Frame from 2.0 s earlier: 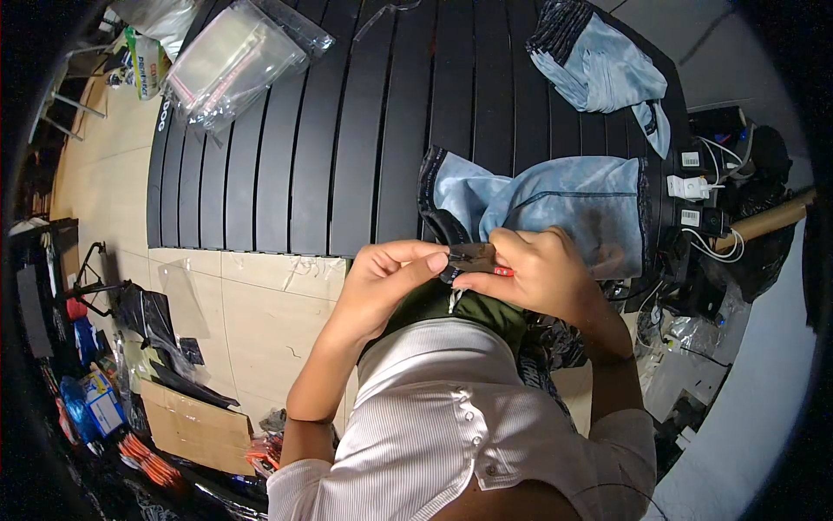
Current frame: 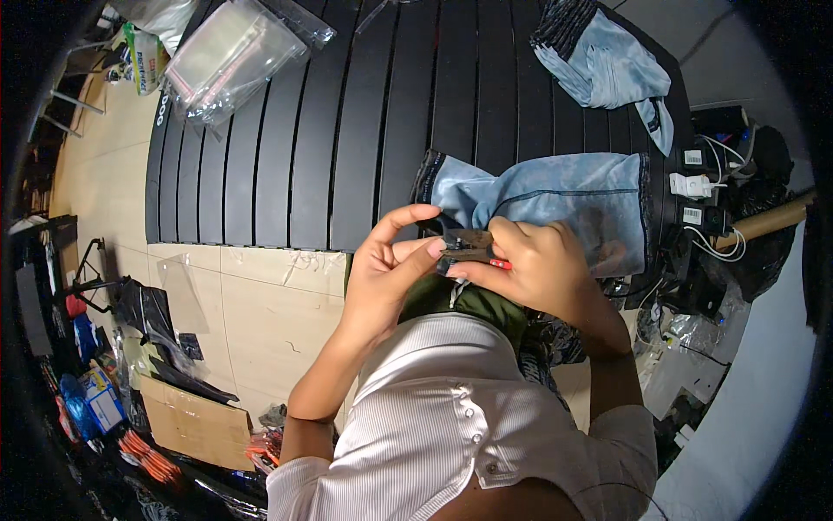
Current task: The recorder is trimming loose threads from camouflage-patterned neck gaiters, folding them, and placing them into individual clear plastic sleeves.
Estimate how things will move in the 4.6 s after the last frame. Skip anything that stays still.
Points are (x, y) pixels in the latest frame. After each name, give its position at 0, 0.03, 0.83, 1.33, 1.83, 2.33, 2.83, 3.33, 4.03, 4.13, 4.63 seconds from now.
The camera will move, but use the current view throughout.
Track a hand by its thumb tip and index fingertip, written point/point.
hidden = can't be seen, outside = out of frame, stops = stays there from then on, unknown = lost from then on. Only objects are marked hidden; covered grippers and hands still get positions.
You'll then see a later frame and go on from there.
left hand: (435, 247)/(433, 210) (437, 247)/(432, 209) (432, 253)/(422, 211) (430, 256)/(431, 234) (431, 262)/(420, 210) (434, 264)/(426, 215) (439, 266)/(431, 212) (437, 265)/(431, 208) stops

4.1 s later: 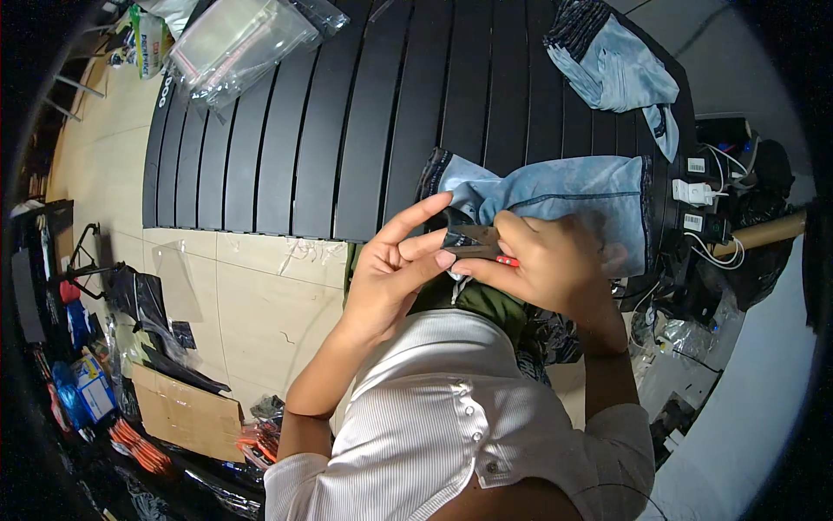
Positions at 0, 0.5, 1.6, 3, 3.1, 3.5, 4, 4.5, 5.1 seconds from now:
camouflage neck gaiter with red logo and pale blue inside: (547, 203) (545, 202) (511, 217) (397, 259) (399, 235) outside (443, 224) (481, 171) (477, 173)
red-handled thread snips: (488, 246) (486, 243) (641, 181) (694, 201) (719, 197) (786, 188) (644, 249) (648, 216) (649, 189)
left hand: (445, 258)/(441, 196) (444, 263)/(438, 195) (397, 211)/(387, 181) (134, 298)/(131, 268) (138, 254)/(140, 225) unknown
right hand: (468, 272)/(518, 251) (468, 264)/(519, 248) (621, 180)/(632, 189) (648, 185)/(653, 158) (646, 168)/(652, 147) unknown

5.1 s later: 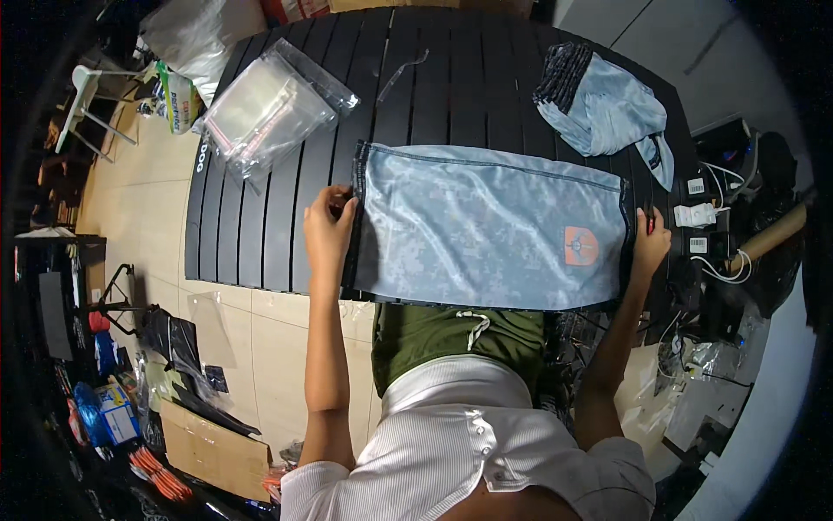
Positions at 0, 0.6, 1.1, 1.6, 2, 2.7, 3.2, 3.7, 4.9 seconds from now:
camouflage neck gaiter with red logo and pale blue inside: (489, 229) (486, 226) (489, 228) (487, 234) (486, 231) (498, 237) (481, 226) (458, 225) (503, 198)
red-handled thread snips: (651, 221) (654, 218) hidden hidden hidden hidden hidden (643, 266) (643, 266)
left hand: (354, 201)/(347, 195) (355, 156)/(353, 156) (387, 187)/(394, 188) (348, 228)/(351, 221) (286, 299)/(292, 314) (346, 228)/(345, 216) (496, 253)/(495, 230) (577, 316)/(588, 295) (269, 174)/(289, 168)
right hand: (641, 211)/(654, 207) (645, 209)/(658, 206) (516, 220)/(536, 216) (469, 206)/(488, 206) (647, 231)/(658, 237) (636, 233)/(651, 237) (610, 243)/(617, 248) (530, 286)/(537, 272) (682, 240)/(670, 219)

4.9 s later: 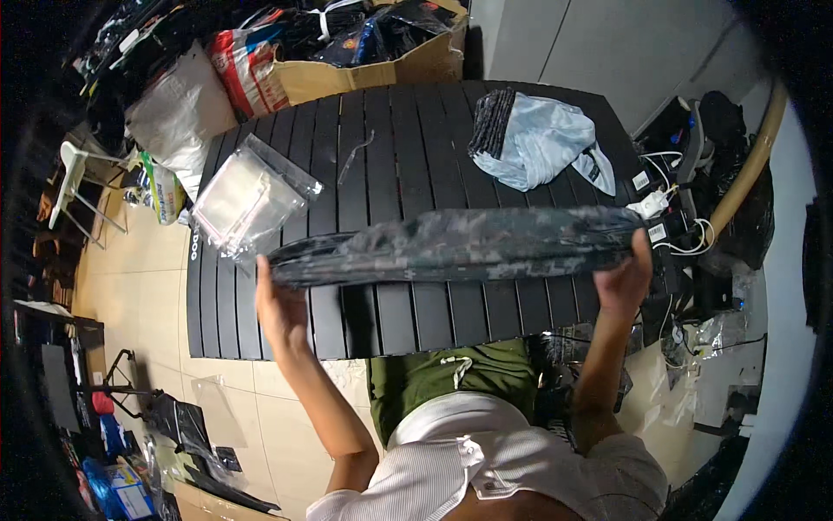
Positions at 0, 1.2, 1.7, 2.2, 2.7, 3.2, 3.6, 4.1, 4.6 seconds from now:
camouflage neck gaiter with red logo and pale blue inside: (453, 247) (396, 253) (406, 280) (449, 223) (455, 277) (449, 261) (455, 257) (444, 265) (438, 261)
left hand: (257, 257)/(272, 252) (268, 304)/(266, 286) (221, 303)/(236, 288) (233, 285)/(243, 248) (325, 268)/(307, 265) (317, 209)/(312, 219) (320, 307)/(317, 295) (326, 278)/(329, 283) (342, 286)/(329, 255)
right hand: (626, 234)/(612, 219) (509, 254)/(516, 252) (569, 232)/(556, 220) (648, 229)/(639, 205) (579, 231)/(573, 224) (567, 180)/(561, 175) (592, 257)/(588, 246) (611, 262)/(617, 257) (615, 273)/(620, 271)

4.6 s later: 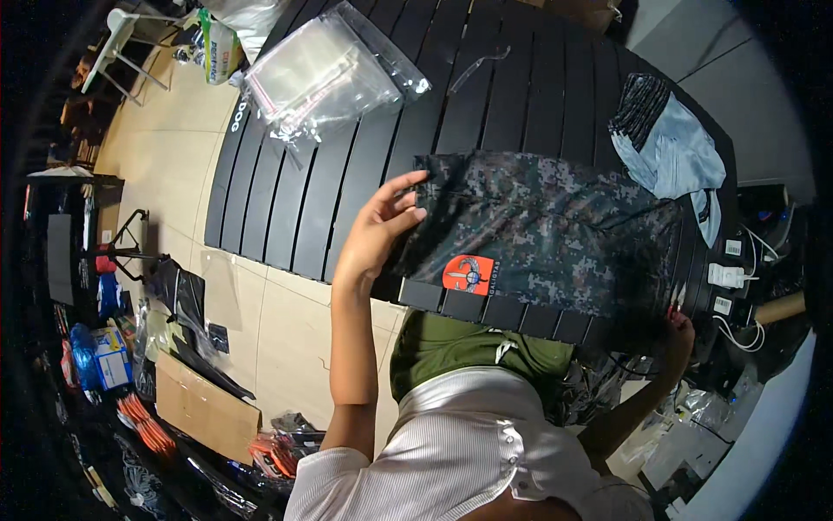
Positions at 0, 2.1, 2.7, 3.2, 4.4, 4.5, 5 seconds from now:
camouflage neck gaiter with red logo and pale blue inside: (540, 232) (553, 242) (559, 236) (579, 245) (540, 241) (538, 240) (574, 267)
red-handled thread snips: (677, 305) hidden (678, 258) (679, 295) (682, 307) (684, 307) hidden
left hand: (422, 218)/(417, 173) (404, 228)/(399, 203) (551, 247)/(563, 226) (655, 274)/(633, 269) (412, 234)/(393, 239) (410, 237)/(388, 244) (333, 256)/(333, 247)
right hand: (670, 315)/(674, 314) (672, 258)/(671, 254) (658, 257)/(665, 262) (647, 314)/(656, 281) (678, 298)/(688, 307) (678, 297)/(690, 306) (695, 286)/(696, 292)

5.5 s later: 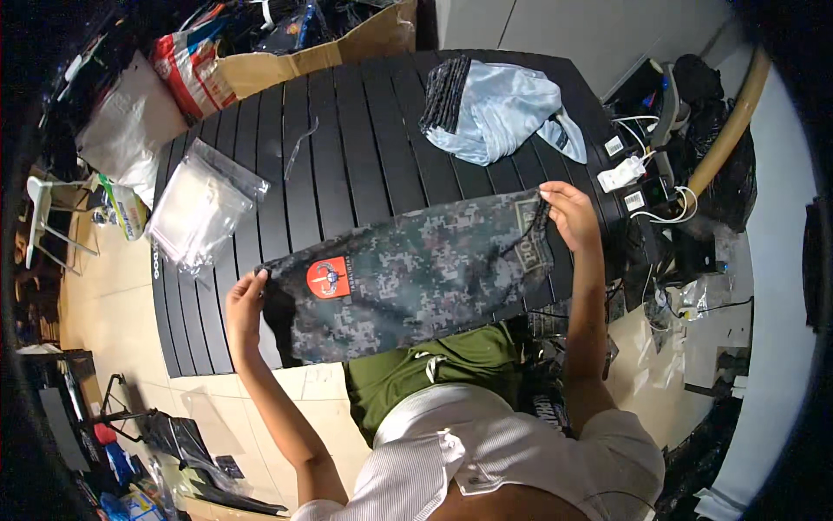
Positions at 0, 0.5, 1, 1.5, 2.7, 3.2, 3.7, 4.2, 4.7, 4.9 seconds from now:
camouflage neck gaiter with red logo and pale blue inside: (410, 280) (402, 273) (368, 235) (384, 215) (386, 212) (422, 286) (416, 263) (419, 264) (413, 265) (412, 263)
left hand: (256, 271)/(261, 278) (237, 280)/(242, 284) (112, 353)/(113, 326) (146, 244)/(145, 239) (167, 300)/(157, 294) (260, 340)/(257, 332) (259, 279)/(255, 279) (264, 281)/(256, 276) (256, 285)/(253, 276) (271, 278)/(266, 264)
right hand: (547, 194)/(542, 188) (550, 192)/(543, 179) (622, 162)/(624, 155) (594, 141)/(592, 130) (664, 173)/(663, 164) (588, 243)/(588, 243) (538, 194)/(543, 186) (535, 192)/(542, 184) (531, 187)/(537, 183) (523, 192)/(521, 179)

